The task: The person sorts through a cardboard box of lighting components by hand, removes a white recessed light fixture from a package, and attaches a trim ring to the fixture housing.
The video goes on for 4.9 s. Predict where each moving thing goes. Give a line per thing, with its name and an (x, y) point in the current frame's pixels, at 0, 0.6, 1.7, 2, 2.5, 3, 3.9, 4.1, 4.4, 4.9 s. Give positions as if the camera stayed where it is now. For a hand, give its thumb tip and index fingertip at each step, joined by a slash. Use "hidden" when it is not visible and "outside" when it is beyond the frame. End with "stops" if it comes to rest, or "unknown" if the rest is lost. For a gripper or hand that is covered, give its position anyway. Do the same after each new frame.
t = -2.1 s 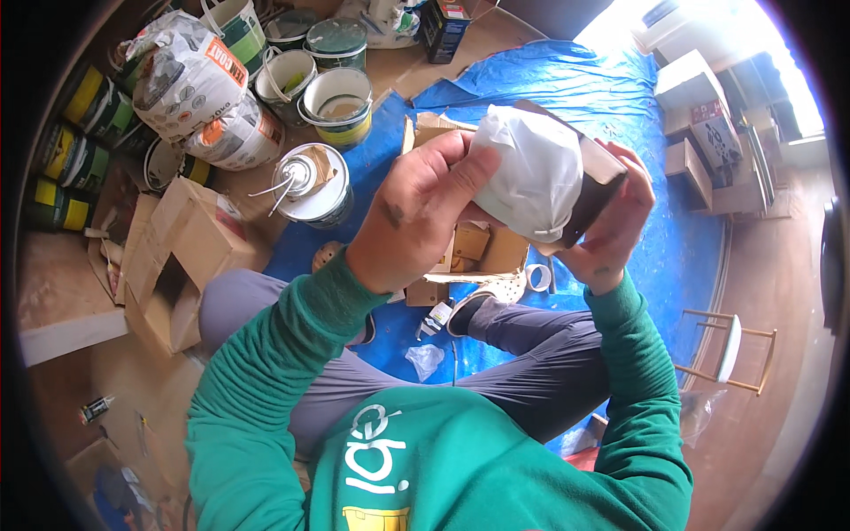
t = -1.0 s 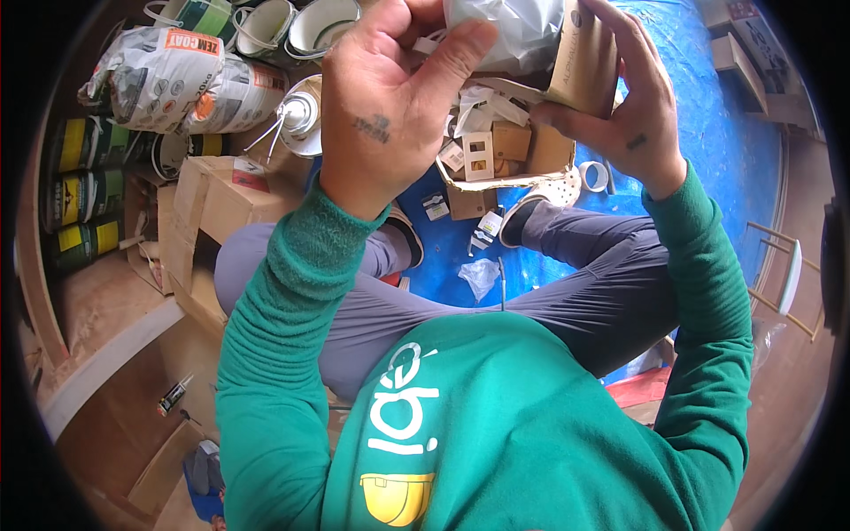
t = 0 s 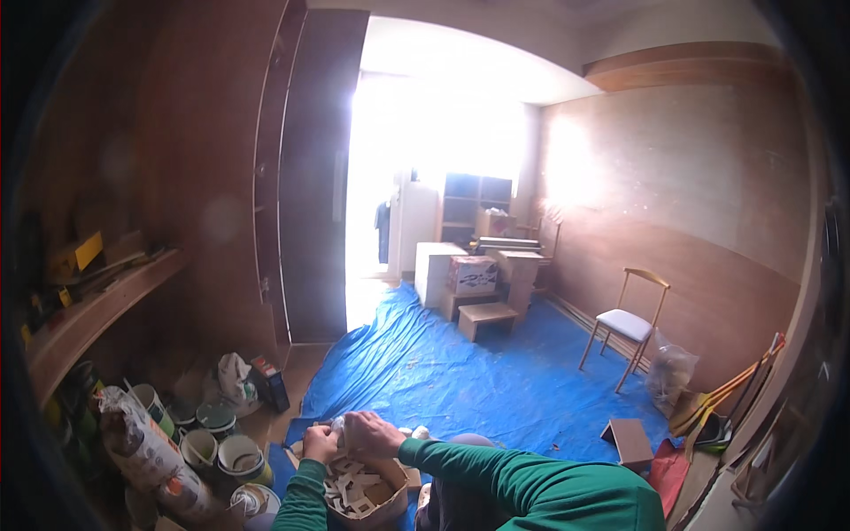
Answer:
small brown cardboard box: (349, 438) (337, 427) (336, 424) (334, 427) (334, 428) (335, 431) (336, 443) (335, 438) (332, 444) (333, 437)
white plastic-wrapped component: (339, 425) (321, 415) (330, 423) (328, 427) (326, 431) (325, 434) (330, 437) (330, 438) (333, 442) (333, 435)
small round lamp socket piece: hidden hidden (313, 432) (313, 435) (312, 438) hidden hidden hidden (334, 461) (328, 451)
left hand: (338, 430)/(334, 437) (319, 425)/(313, 416) (303, 431)/(308, 426) (308, 438)/(308, 430) (316, 438)/(311, 429) (324, 444)/(312, 431) (326, 446)/(318, 435) (316, 443)/(313, 433) (303, 438)/(302, 427) (317, 444)/(315, 437)
right hand: (353, 451)/(347, 414) (340, 443)/(327, 411) (348, 447)/(329, 402) (347, 450)/(326, 404) (348, 448)/(325, 404) (350, 450)/(324, 409) (354, 457)/(325, 420) (348, 458)/(326, 416) stops

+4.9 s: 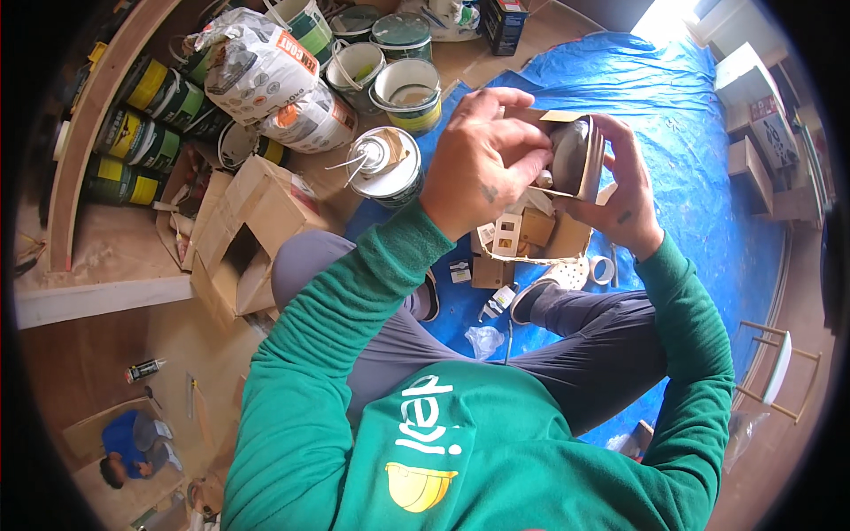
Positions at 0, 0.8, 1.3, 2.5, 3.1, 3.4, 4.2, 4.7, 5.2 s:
small brown cardboard box: (567, 157) (584, 153) (581, 159) (562, 173) (589, 133) (591, 133) (585, 130) (577, 134) (567, 142)
white plastic-wrapped component: (570, 154) (571, 143) (561, 141) (560, 158) (597, 130) (594, 126) (588, 123) (578, 127) (565, 137)
white recessed light fixture with wires: (371, 153) (371, 153) (371, 153) (371, 153) (378, 155) (384, 149) (403, 119) (425, 109) (420, 106)
left hand: (535, 153)/(542, 140) (549, 171)/(554, 138) (558, 161)/(546, 116) (550, 179)/(542, 164) (392, 160)/(364, 135) (386, 169)/(361, 141) (393, 121)/(418, 111) (399, 108)/(440, 100) (430, 127)/(428, 105)
right hand: (560, 203)/(589, 117) (581, 193)/(600, 116) (573, 202)/(595, 121) (559, 208)/(561, 128) (592, 179)/(619, 105) (596, 182)/(628, 106) (590, 185)/(624, 103) (586, 184)/(618, 111) (583, 181)/(599, 111)

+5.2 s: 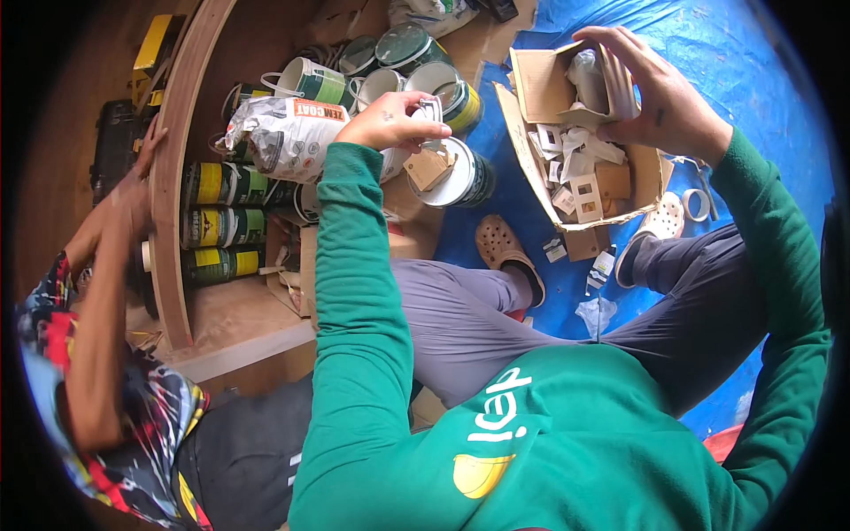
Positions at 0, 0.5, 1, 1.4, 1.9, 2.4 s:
small brown cardboard box: (584, 84) (678, 122) (678, 122) (678, 122) (678, 122) hidden
white plastic-wrapped component: (587, 77) (694, 120) (694, 120) hidden hidden hidden
white recessed light fixture with wires: (425, 117) (437, 120) (458, 119) (495, 97) (506, 84) (477, 67)
left hand: (446, 131)/(443, 108) (455, 141)/(436, 113) (474, 98)/(479, 107) (486, 57)/(500, 68) (480, 59)/(488, 60) (444, 52)/(465, 47)
right hand: (613, 120)/(577, 38) (605, 164)/(573, 110) (573, 166)/(564, 131) (507, 113)/(529, 116) (520, 108)/(527, 100) (517, 84)/(527, 67)

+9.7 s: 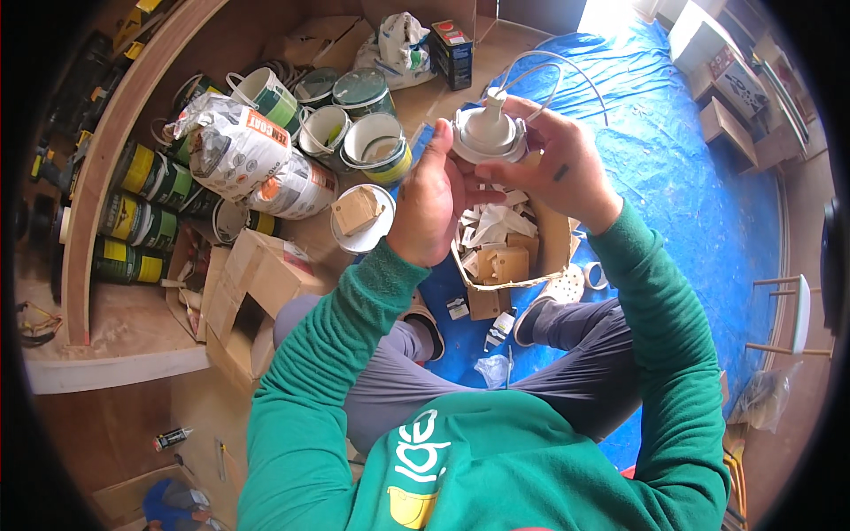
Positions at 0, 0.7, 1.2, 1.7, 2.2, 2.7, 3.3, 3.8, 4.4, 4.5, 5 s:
white recessed light fixture with wires: (489, 133) (489, 140) (487, 140) (486, 145) (490, 140) (488, 148) (484, 161) (487, 141) stops
left hand: (435, 121)/(493, 128) (454, 122)/(457, 155) (461, 122)/(462, 145) (467, 130)/(459, 131) (452, 141)/(457, 130) (441, 152)/(448, 137) (437, 165)/(448, 154) (443, 147)/(449, 134) stops
right hand: (484, 170)/(498, 101) (486, 177)/(494, 110) (486, 180)/(492, 113) (483, 184)/(488, 115) (491, 178)/(499, 113) (491, 189)/(493, 125) (492, 201)/(484, 137) (489, 180)/(491, 115) (487, 179)/(493, 103) (486, 176)/(497, 110) (490, 181)/(501, 121)

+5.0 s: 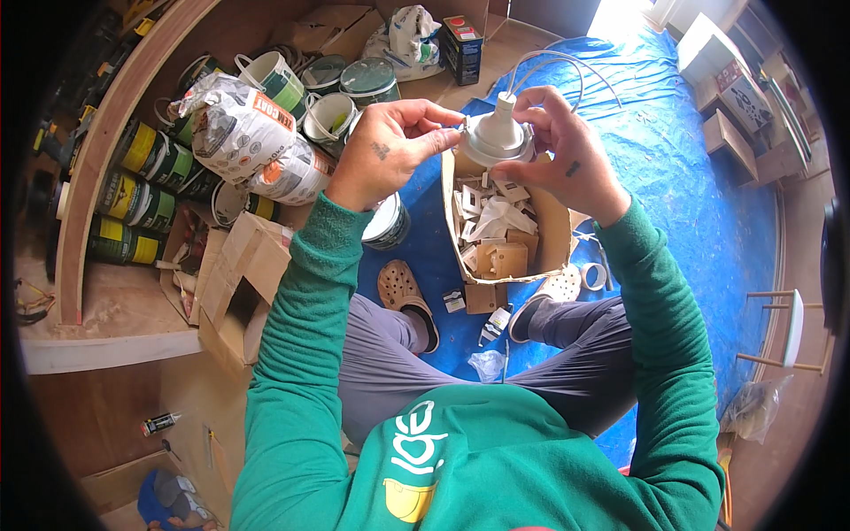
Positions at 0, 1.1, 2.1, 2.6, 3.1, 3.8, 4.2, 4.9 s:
white recessed light fixture with wires: (498, 135) (502, 124) (505, 88) outside outside outside outside outside
right hand: (499, 172)/(514, 115) (504, 165)/(525, 102) (521, 123)/(524, 63) unknown

